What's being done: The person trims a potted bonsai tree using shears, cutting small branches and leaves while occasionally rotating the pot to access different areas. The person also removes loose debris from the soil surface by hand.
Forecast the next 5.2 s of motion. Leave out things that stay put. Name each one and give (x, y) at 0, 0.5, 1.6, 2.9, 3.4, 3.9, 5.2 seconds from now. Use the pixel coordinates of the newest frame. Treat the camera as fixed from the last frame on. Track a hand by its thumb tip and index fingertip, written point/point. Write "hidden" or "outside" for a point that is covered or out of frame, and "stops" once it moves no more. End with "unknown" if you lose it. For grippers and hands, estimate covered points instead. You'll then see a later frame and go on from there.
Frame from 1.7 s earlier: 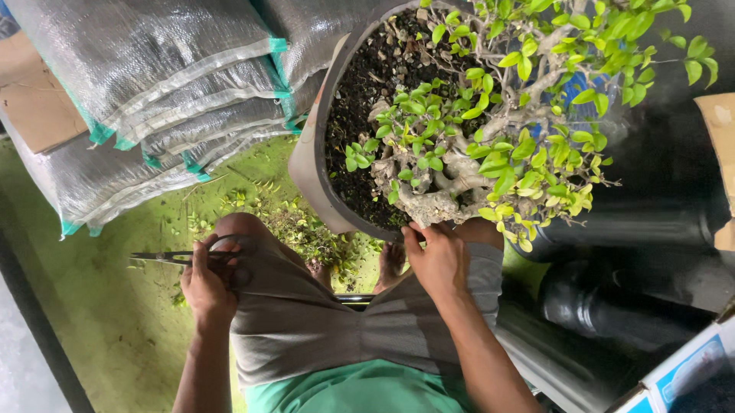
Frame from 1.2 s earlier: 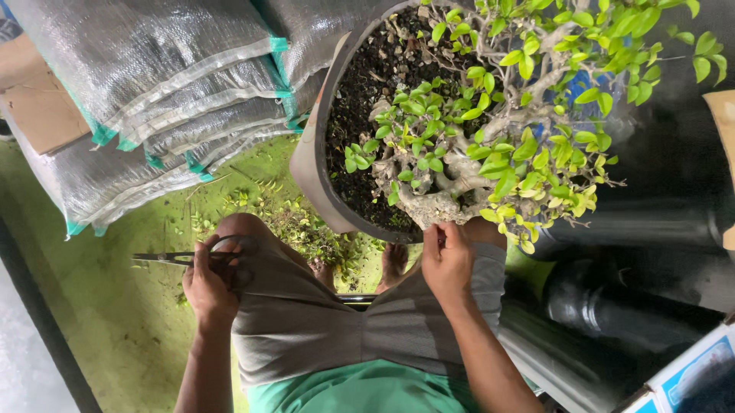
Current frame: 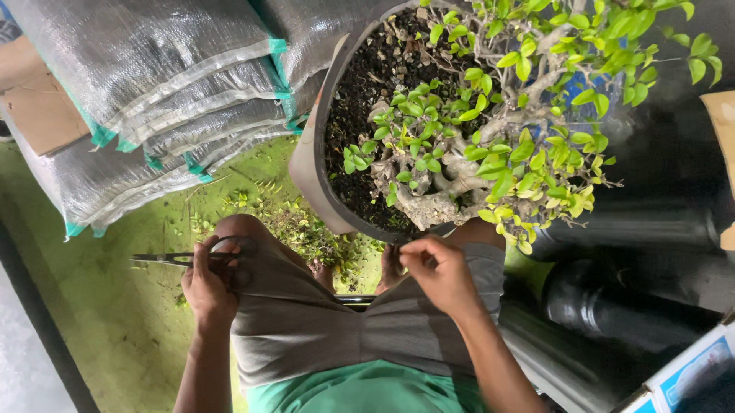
right hand: (400, 257)/(403, 251) (416, 228)/(424, 234) (398, 231)/(414, 234) (411, 225)/(428, 230) (419, 224)/(419, 236) (417, 228)/(422, 236) (376, 283)/(378, 263)

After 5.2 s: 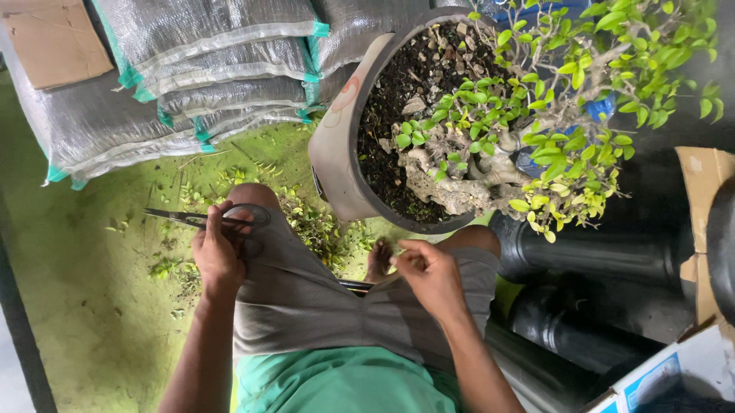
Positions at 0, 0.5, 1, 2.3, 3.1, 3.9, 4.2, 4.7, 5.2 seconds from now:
black metal bonsai shears: (209, 221) (208, 222) (209, 220) (335, 249) (473, 285) (464, 288) (475, 291) (473, 277) (475, 276)
left hand: (211, 208)/(229, 203) (214, 206)/(230, 202) (215, 207)/(230, 203) (346, 239)/(358, 234) (507, 261)/(499, 222) (420, 220)/(415, 212) (432, 227)/(430, 214) (421, 239)/(425, 221) (419, 242)/(422, 222)
right hand: (393, 264)/(397, 246) (436, 204)/(438, 211) (435, 206)/(438, 213) (471, 239)/(467, 234) (472, 306)/(472, 294) (455, 306)/(464, 301) (464, 305)/(469, 299) (462, 291)/(467, 287) (464, 282)/(470, 300)

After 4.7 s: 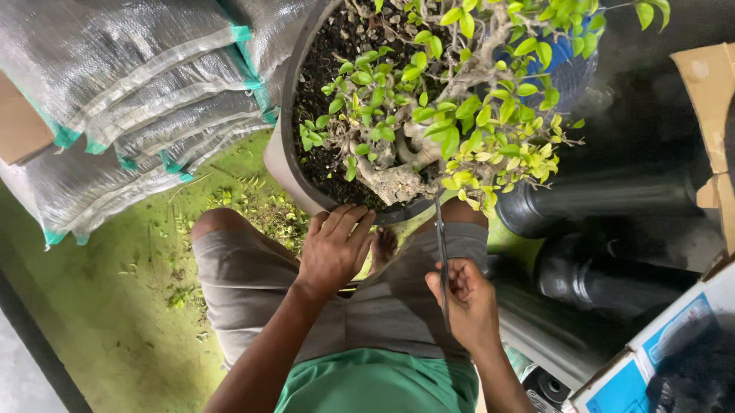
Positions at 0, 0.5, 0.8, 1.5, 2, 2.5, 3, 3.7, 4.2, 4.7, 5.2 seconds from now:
left hand: (374, 233)/(373, 213) (374, 235)/(371, 214) (373, 234)/(372, 215) (371, 232)/(366, 214) (370, 230)/(367, 214) (370, 231)/(367, 215) (373, 219)/(369, 202) (371, 216)/(368, 204) (370, 215)/(365, 205) (352, 190)/(353, 191) (386, 201)/(369, 197)
right hand: (431, 276)/(438, 270) (428, 269)/(439, 285) (426, 271)/(436, 292) (432, 271)/(435, 277) (443, 261)/(454, 269) (430, 281)/(441, 283) (441, 270)/(456, 277) (440, 269)/(466, 284) (437, 282)/(469, 288) (431, 283)/(448, 289) (426, 280)/(442, 284)

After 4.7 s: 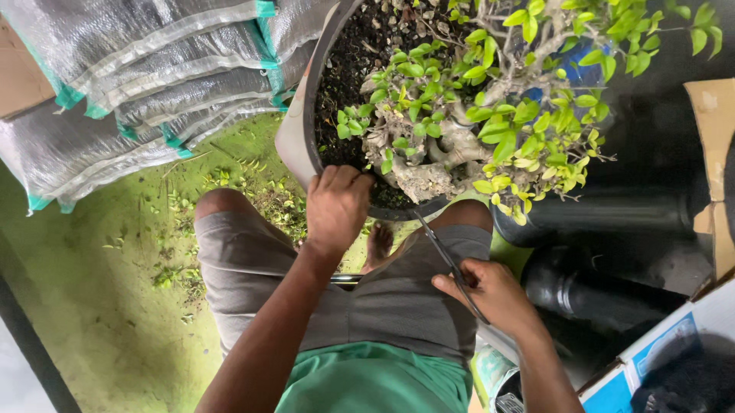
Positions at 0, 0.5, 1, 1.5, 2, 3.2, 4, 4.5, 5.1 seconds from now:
left hand: (368, 183)/(369, 184) (404, 198)/(386, 193) (388, 192)/(378, 196) (391, 197)/(382, 187) (380, 187)/(373, 189) (392, 196)/(380, 198) (387, 193)/(373, 200) (390, 195)/(382, 200) (388, 194)/(379, 205)
right hand: (439, 284)/(454, 291) (433, 280)/(447, 285) (434, 281)/(447, 286) (426, 280)/(461, 295) stops

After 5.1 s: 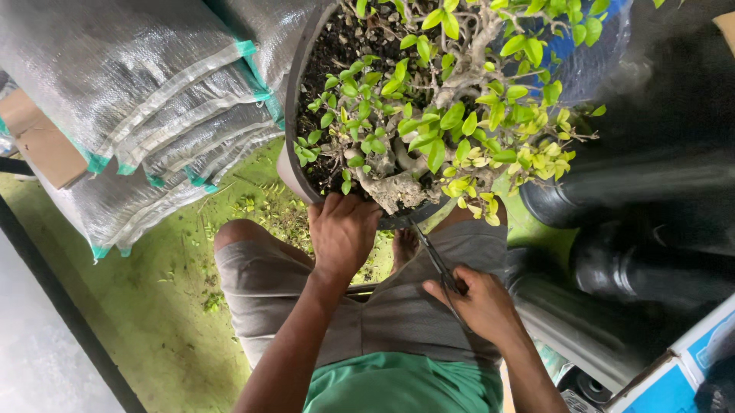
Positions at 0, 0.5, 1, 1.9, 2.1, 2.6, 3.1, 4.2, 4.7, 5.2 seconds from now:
black metal bonsai shears: (438, 262) (439, 263) (420, 245) (416, 242) (406, 242) (424, 241) (415, 235) (450, 254) (461, 283) (463, 271)
left hand: (374, 206)/(370, 217) (374, 206)/(364, 212) (361, 200)/(352, 203) (357, 207)/(356, 200) (358, 207)/(357, 199) (358, 207)/(357, 198) (367, 216)/(359, 197) (388, 221)/(377, 210) (395, 208)/(385, 208) (360, 202)/(354, 207)
right hand: (427, 285)/(464, 299) (427, 288)/(467, 300) (425, 268)/(445, 268) (422, 254)/(445, 259) (411, 256)/(433, 261) (438, 262)/(459, 265) (422, 252)/(443, 261) (447, 284)/(475, 271) (464, 309)/(480, 304) (462, 297)/(475, 288)

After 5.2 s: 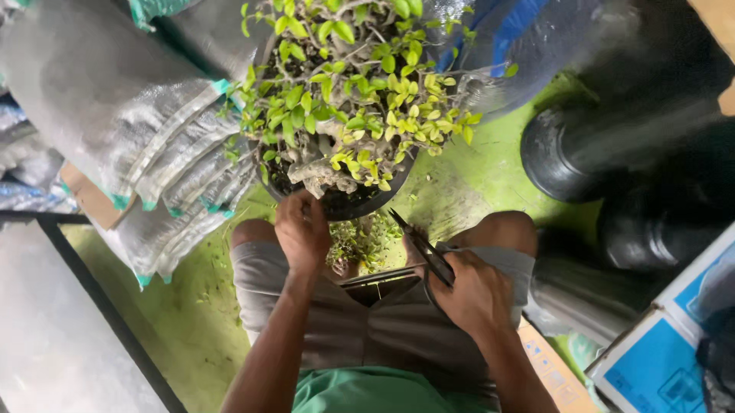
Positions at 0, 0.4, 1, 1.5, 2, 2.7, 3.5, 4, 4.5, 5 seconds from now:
black metal bonsai shears: (427, 250) (401, 263) (406, 293) (412, 281) stops
left hand: (319, 198)/(314, 203) (269, 213)/(265, 197) (350, 203)/(346, 194) (330, 199)/(330, 200) (347, 198)/(351, 194) (277, 203)/(282, 202) (313, 192)/(312, 194) (311, 193)/(313, 190) (293, 186)/(295, 186) (306, 205)/(295, 193)
right hand: (426, 275)/(443, 265) (397, 281)/(419, 282) (399, 315)/(428, 326) (408, 303)/(435, 313) (399, 304)/(424, 315) (405, 298)/(426, 307) (401, 298)/(417, 302) (399, 299)/(420, 305) stops

